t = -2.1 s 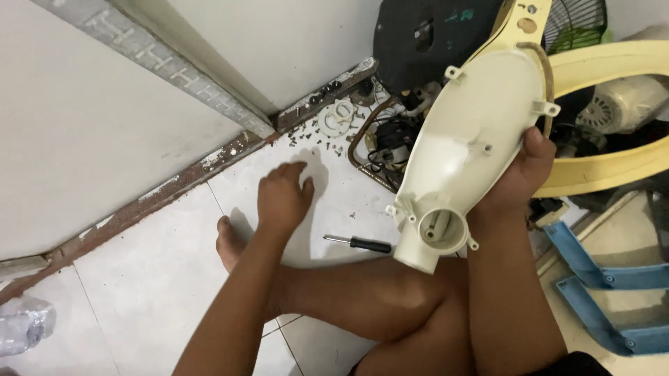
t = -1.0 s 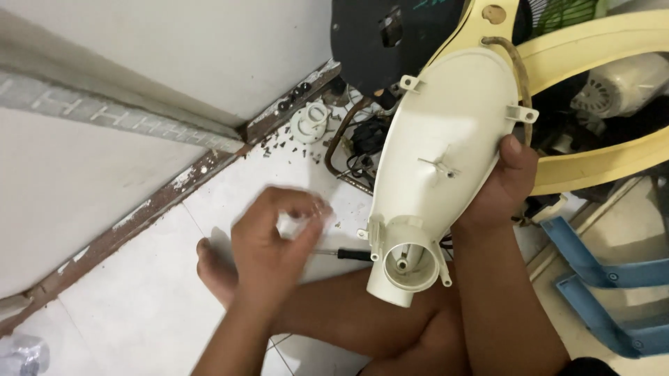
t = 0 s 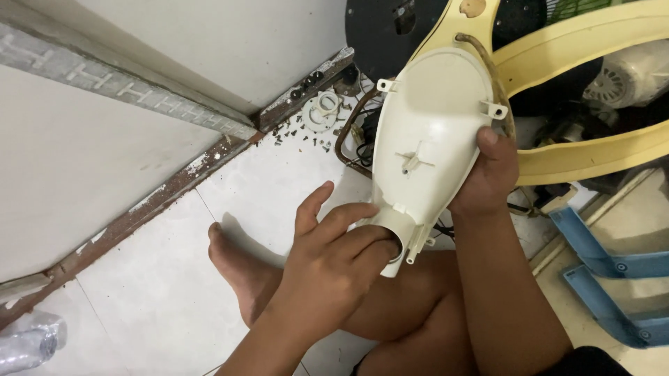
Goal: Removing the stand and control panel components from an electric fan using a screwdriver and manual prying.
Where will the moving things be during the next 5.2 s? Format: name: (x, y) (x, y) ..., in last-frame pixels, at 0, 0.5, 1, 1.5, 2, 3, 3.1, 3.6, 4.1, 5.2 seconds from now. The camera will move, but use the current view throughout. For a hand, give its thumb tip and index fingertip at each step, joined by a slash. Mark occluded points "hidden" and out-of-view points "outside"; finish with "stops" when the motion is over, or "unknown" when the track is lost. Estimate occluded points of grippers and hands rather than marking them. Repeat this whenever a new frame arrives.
cream and yellow plastic fan housing: (431, 142) (432, 145) (445, 141) (441, 141) (517, 143) (457, 128) (460, 132) (448, 135) (438, 136) (446, 129)
small metal pin: hidden hidden (407, 248) (380, 243) hidden hidden hidden hidden hidden hidden
left hand: (386, 249)/(391, 252) (385, 257)/(399, 247) (394, 268)/(408, 258) (375, 263)/(374, 252) (410, 273)/(423, 263) (378, 254)/(371, 237) (363, 261)/(360, 250) (355, 283)/(367, 270) (344, 269)/(363, 255) (348, 260)/(360, 247)
right hand: (490, 137)/(461, 99) (484, 140)/(474, 99) (511, 132)/(480, 98) (510, 110)/(484, 76) (506, 111)/(471, 84) (515, 126)/(493, 91) (524, 137)/(501, 93) (515, 150)/(485, 106) (505, 152)/(477, 107) (514, 144)/(488, 102)

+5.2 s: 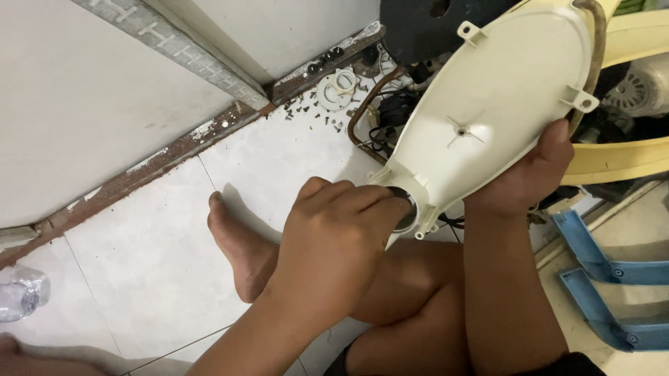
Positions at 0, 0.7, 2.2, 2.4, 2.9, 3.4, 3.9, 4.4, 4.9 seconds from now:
left hand: (387, 226)/(401, 213) (378, 214)/(385, 209) (383, 218)/(392, 222) (385, 214)/(377, 216) (385, 212)/(378, 211) (390, 197)/(380, 205) (385, 199)/(380, 208) (391, 213)/(386, 217) (388, 213)/(378, 215)
right hand: (562, 130)/(537, 85) (555, 131)/(529, 85) (560, 129)/(533, 84) (558, 130)/(528, 82) (555, 128)/(529, 83) (552, 125)/(521, 83) (559, 126)/(534, 82) (562, 125)/(533, 82) (555, 127)/(528, 83)

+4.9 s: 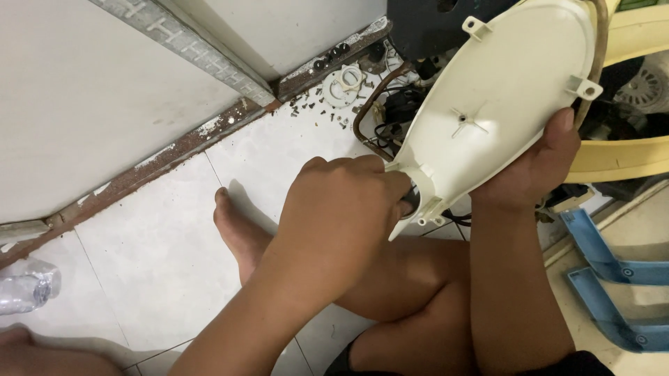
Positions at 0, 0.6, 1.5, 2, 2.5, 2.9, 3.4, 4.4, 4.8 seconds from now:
cream and yellow plastic fan housing: (493, 101) (490, 101) (485, 106) (525, 115) (491, 111) (479, 110) (477, 111) (464, 114) (477, 110)
left hand: (393, 207)/(383, 209) (380, 200)/(378, 199) (382, 221)/(374, 229) (395, 260)/(419, 246) (389, 223)/(383, 230) (372, 213)/(372, 223) (373, 208)/(372, 215) (375, 207)/(365, 210) (381, 212)/(377, 208)
right hand: (567, 120)/(539, 75) (562, 120)/(534, 77) (559, 125)/(531, 81) (602, 132)/(572, 93) (560, 139)/(542, 91) (545, 134)/(533, 76) (537, 135)/(536, 72) (520, 130)/(544, 54) (532, 128)/(543, 67)

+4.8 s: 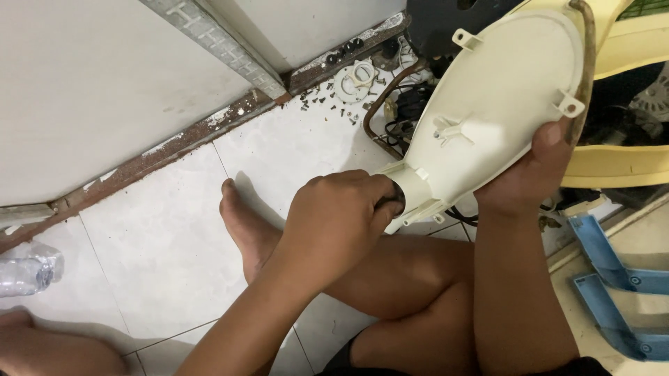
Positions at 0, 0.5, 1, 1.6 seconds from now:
cream and yellow plastic fan housing: (491, 110) (519, 107) (507, 107) (495, 107)
left hand: (390, 210)/(385, 206) (386, 237)/(397, 213) (387, 241)/(393, 228) (381, 216)/(383, 217)
right hand: (547, 130)/(561, 68) (584, 140)/(562, 86) (575, 136)/(551, 86) (565, 133)/(547, 83)

